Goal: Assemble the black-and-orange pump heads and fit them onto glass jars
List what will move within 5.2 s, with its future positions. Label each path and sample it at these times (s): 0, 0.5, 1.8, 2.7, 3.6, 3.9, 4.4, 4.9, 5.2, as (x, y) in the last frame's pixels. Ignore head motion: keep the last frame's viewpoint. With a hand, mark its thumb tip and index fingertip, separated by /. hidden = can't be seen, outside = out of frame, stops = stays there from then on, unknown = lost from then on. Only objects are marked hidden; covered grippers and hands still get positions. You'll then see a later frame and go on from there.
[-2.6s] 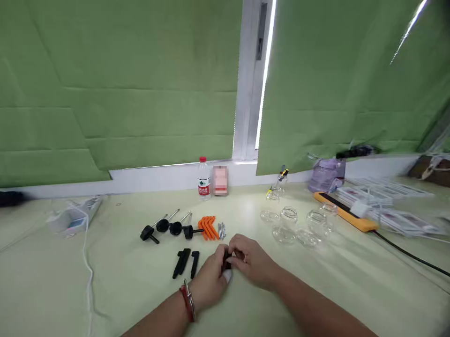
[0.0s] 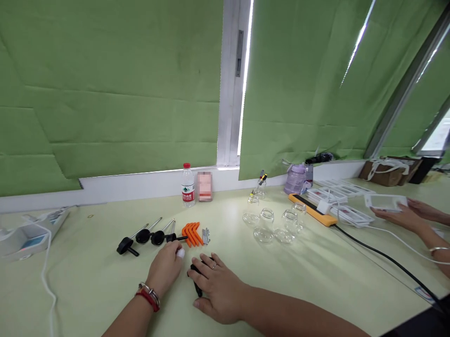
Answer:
black plastic spout: (196, 283) (225, 236) (221, 231) stops
orange trigger lever: (196, 231) (196, 231) (196, 231) (196, 231) (196, 231) (196, 231) (197, 226) (195, 227) (209, 215)
left hand: (180, 248)/(182, 254) (184, 254)/(185, 259) (188, 260)/(187, 261) (174, 240)/(173, 246) (171, 243)/(168, 249) (167, 242)/(167, 248) (162, 242)/(166, 242) (167, 246)/(173, 242) (172, 247)/(177, 241)
right hand: (195, 307)/(188, 271) (224, 246)/(222, 229) (210, 255)/(214, 260) (212, 253)/(213, 257) (200, 234)/(199, 240) (199, 236)/(199, 242) (201, 237)/(199, 242) (202, 237)/(200, 241) (213, 219)/(211, 223)

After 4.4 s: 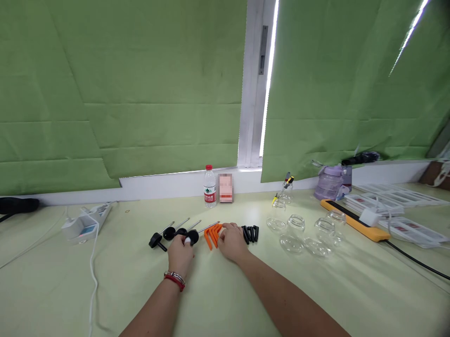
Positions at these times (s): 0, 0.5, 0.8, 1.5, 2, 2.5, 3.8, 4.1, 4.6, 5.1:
black pump head with metal rod: (193, 237) (196, 239) (201, 241) (218, 255) (210, 251) (209, 250) (216, 257) stops
orange trigger lever: (219, 227) (218, 228) (232, 217) (243, 234) (249, 230) (242, 240) (236, 252) stops
left hand: (187, 240)/(190, 239) (191, 244)/(197, 240) (196, 245)/(200, 240) (226, 260)/(220, 247) (221, 259)/(218, 249) (223, 256)/(218, 247) (231, 265)/(225, 253) (231, 268)/(227, 256) (232, 271)/(226, 254) (232, 273)/(225, 254)
right hand: (223, 238)/(221, 244) (224, 238)/(222, 242) (236, 221)/(233, 226) (243, 238)/(242, 245) (249, 236)/(250, 242) (245, 246)/(246, 252) (242, 255)/(244, 261) (240, 257)/(242, 262) stops

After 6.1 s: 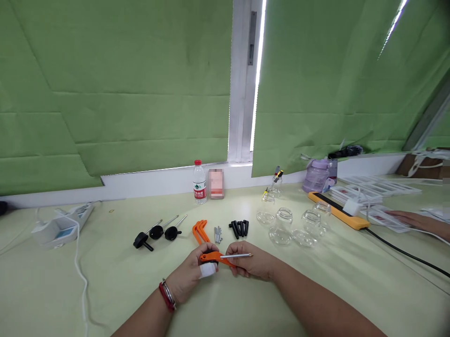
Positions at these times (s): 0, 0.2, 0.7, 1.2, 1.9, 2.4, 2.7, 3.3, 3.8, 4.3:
black pump head with metal rod: (209, 263) (210, 264) (205, 254) (195, 246) (195, 247) (196, 249) (206, 254) (224, 275) stops
orange trigger lever: (214, 256) (217, 256) (214, 246) (205, 238) (204, 238) (206, 240) (214, 246) (223, 266) stops
small silver metal pin: (220, 234) (220, 234) hidden hidden hidden hidden hidden (224, 255) (222, 259) (220, 255)
left hand: (218, 267)/(219, 254) (209, 246)/(218, 252) (201, 239)/(209, 240) (193, 235)/(198, 235) (194, 235)/(197, 235) (195, 236)/(200, 236) (202, 238)/(210, 240) (220, 253)/(231, 256) (221, 255)/(229, 263) (221, 255)/(228, 262)
right hand: (226, 259)/(230, 264) (226, 257)/(230, 264) (228, 250)/(218, 243) (228, 257)/(216, 247) (230, 256)/(219, 257) (231, 272)/(234, 280) (222, 293)/(219, 297) (230, 252)/(226, 245) (226, 255)/(222, 249) (224, 258)/(220, 260)

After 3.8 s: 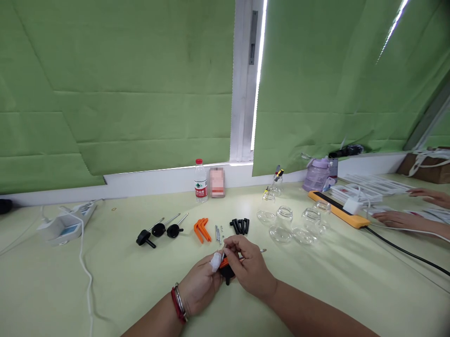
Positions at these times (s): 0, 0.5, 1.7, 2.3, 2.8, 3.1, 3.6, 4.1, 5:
black plastic spout: (247, 226) (247, 226) (247, 226) (247, 226) (248, 222) (251, 224) (241, 228) (226, 250) (225, 251)
black pump head with metal rod: (226, 271) (225, 270) (222, 261) (217, 255) (212, 251) (208, 249) (200, 242) (204, 243) (203, 247)
orange trigger lever: (224, 263) (224, 263) (219, 255) (215, 247) (209, 242) (206, 241) (199, 235) (208, 231) (208, 232)
left hand: (223, 251)/(231, 259) (222, 252)/(230, 259) (216, 245)/(226, 246) (228, 261)/(226, 258) (221, 255)/(219, 254) (217, 251)/(215, 249) (207, 243)/(206, 238) (210, 245)/(210, 238) (218, 254)/(212, 242)
right hand: (228, 252)/(224, 245) (225, 254)/(221, 256) (222, 267)/(216, 257) (223, 257)/(220, 235) (248, 225)/(245, 229) (256, 230)/(251, 233) (245, 231)/(236, 222) (230, 253)/(222, 251) (228, 255)/(220, 252)

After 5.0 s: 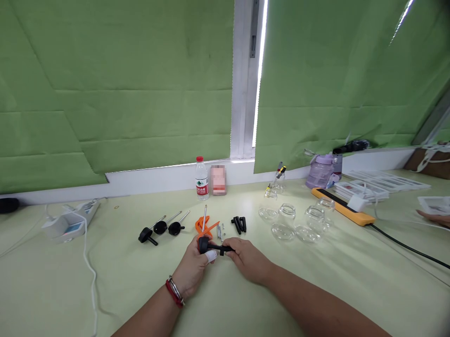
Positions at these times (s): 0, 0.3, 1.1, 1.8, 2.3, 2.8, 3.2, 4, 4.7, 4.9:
black plastic spout: (226, 249) (225, 248) (227, 259) (227, 268) (217, 261) (210, 256) (209, 256) hidden hidden hidden
black pump head with metal rod: (204, 244) (204, 244) (210, 237) (214, 240) (208, 244) (216, 268) (215, 269) (218, 281) (219, 285) (219, 285)
orange trigger lever: (209, 230) (209, 229) (206, 234) (204, 245) (202, 254) (200, 285) (199, 286) (199, 294) stops
tiny silver screw: hidden hidden hidden hidden (228, 233) (227, 235) (230, 245) (219, 257) (220, 271) (220, 272)
left hand: (219, 252)/(213, 240) (219, 252)/(212, 240) (224, 261)/(210, 224) (231, 276)/(215, 226) (226, 266)/(209, 228) (209, 242)/(219, 245) (210, 243)/(221, 246) (219, 262)/(227, 251) (222, 265)/(229, 254) (222, 266)/(229, 255)
right hand: (229, 252)/(221, 249) (228, 252)/(221, 248) (223, 252)/(218, 250) (222, 254)/(217, 256) (228, 238)/(226, 237) (230, 240)/(227, 238) (233, 244)/(231, 247) (222, 259)/(219, 259) (220, 275)/(218, 273) (219, 276)/(217, 272)

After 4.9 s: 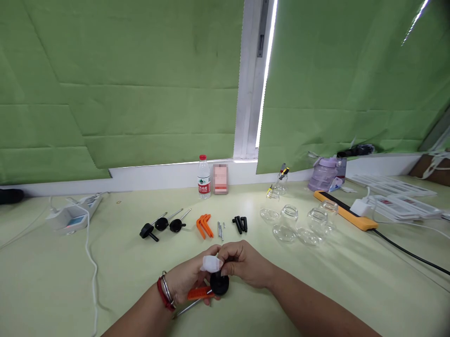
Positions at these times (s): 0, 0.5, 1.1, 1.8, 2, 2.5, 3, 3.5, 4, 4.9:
right hand: (220, 274)/(218, 270) (221, 277)/(220, 268) (223, 278)/(221, 268) (222, 281)/(221, 268) (222, 282)/(221, 268) (223, 281)/(222, 269) (221, 284)/(224, 267) stops

